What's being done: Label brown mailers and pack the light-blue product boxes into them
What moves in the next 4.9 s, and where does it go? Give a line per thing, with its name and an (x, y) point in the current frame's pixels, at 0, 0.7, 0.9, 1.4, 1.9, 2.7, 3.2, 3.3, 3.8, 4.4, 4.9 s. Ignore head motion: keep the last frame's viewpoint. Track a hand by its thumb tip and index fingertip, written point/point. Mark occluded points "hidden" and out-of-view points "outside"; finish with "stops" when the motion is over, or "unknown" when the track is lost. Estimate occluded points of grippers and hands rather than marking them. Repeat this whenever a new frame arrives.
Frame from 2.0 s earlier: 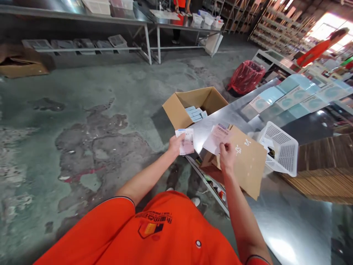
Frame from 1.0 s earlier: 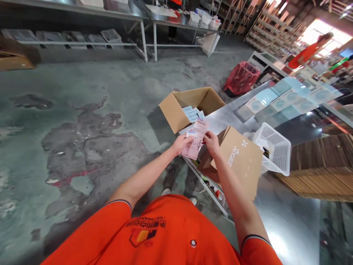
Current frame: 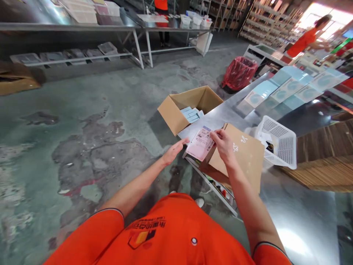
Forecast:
pink label backing strip: (201, 144) (201, 176) (205, 182) (227, 193) (249, 200) (218, 178) (236, 186) (236, 179) (248, 190) (231, 185) (223, 178)
white shipping label: hidden hidden hidden (262, 159) (246, 175) (232, 155) (242, 161) (259, 170) (271, 198) stops
white shipping label: hidden hidden hidden hidden hidden hidden hidden hidden (252, 174) (243, 161) (240, 156)
brown cardboard mailer: (242, 156) (242, 156) (242, 156) (242, 156) (242, 156) (242, 156) (244, 159) (260, 168) (275, 202) stops
left hand: (187, 146)/(188, 142) (207, 170)/(205, 172) (213, 176)/(207, 179) (233, 176)/(239, 178) (242, 189)/(245, 188) (221, 172)/(219, 168) (239, 180)/(237, 177) (242, 171)/(235, 175) (254, 179)/(247, 177) (233, 188)/(224, 190) (218, 178)/(222, 176)
right hand: (211, 133)/(213, 137) (218, 155)/(221, 143) (214, 168)/(212, 170) (284, 161)/(280, 168) (269, 182)/(259, 185) (242, 150)/(242, 142) (270, 176)/(269, 173) (286, 192)/(283, 189) (256, 180)/(250, 171) (248, 156)/(246, 154) (225, 165)/(226, 153)

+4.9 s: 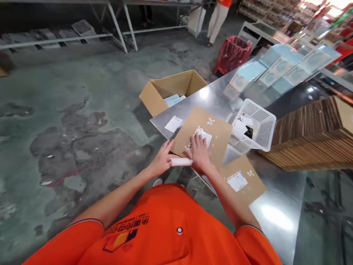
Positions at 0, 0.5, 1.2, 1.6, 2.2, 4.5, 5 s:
pink label backing strip: (181, 162) (189, 172) (204, 174) (214, 175) (240, 167) hidden outside
white shipping label: (203, 138) (223, 157) (237, 152) (247, 182) (270, 190) hidden hidden
brown cardboard mailer: (203, 136) (229, 152) (259, 150) (254, 178) (274, 188) hidden hidden
left hand: (175, 162)/(180, 159) (185, 169)/(191, 169) unknown
right hand: (188, 149)/(192, 137) (239, 173)/(240, 170) (244, 171)/(246, 164) (259, 207)/(260, 207) (240, 176)/(239, 154) unknown

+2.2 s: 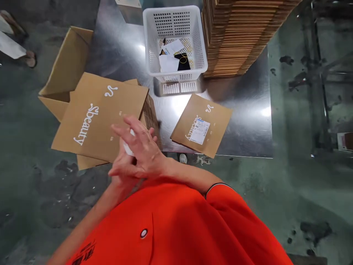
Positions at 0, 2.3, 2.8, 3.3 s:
pink label backing strip: (130, 144) hidden (340, 87) outside
left hand: (133, 139)/(142, 132) (278, 126)/(277, 120) unknown

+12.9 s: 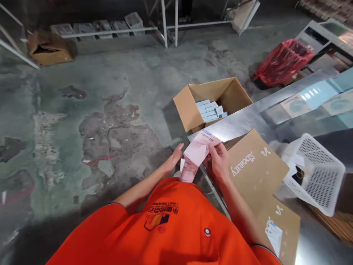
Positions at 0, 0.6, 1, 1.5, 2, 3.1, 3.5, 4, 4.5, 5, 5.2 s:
long folded shipping label: (197, 152) (249, 173) (251, 172) (243, 172) (241, 172) (243, 169) stops
black and white pen: hidden hidden hidden (294, 149) (301, 153) (265, 180) (257, 178) (259, 179) (264, 181) stops
white plastic basket: (313, 172) (313, 172) (328, 175) (314, 171) stops
left hand: (185, 151)/(189, 151) (244, 181)/(235, 178) (255, 176)/(243, 175) (250, 171)/(236, 172) (253, 170)/(232, 158) (241, 173)/(242, 159) stops
right hand: (210, 144)/(209, 144) (271, 171)/(264, 171) (316, 185)/(306, 184) (288, 150)/(285, 147) (304, 154)/(301, 150) (258, 171)/(256, 169) (250, 171)/(249, 171) (251, 171)/(250, 173) (255, 173)/(255, 175) stops

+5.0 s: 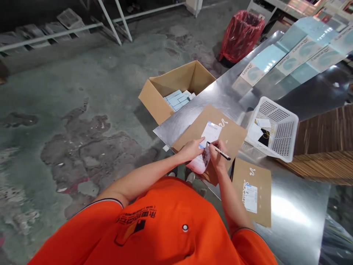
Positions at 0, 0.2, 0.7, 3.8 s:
long folded shipping label: (205, 146) (206, 146) (205, 146) (219, 145)
black and white pen: (219, 151) (220, 150) (220, 150) (264, 127)
white plastic basket: (272, 129) (272, 129) (272, 129) (279, 121)
left hand: (202, 150)/(204, 138) (203, 150)/(203, 138) (203, 150)/(204, 138) (220, 148)/(212, 149)
right hand: (212, 146)/(212, 148) (214, 146)/(213, 147) (214, 146)/(213, 148) (285, 118)/(293, 112)

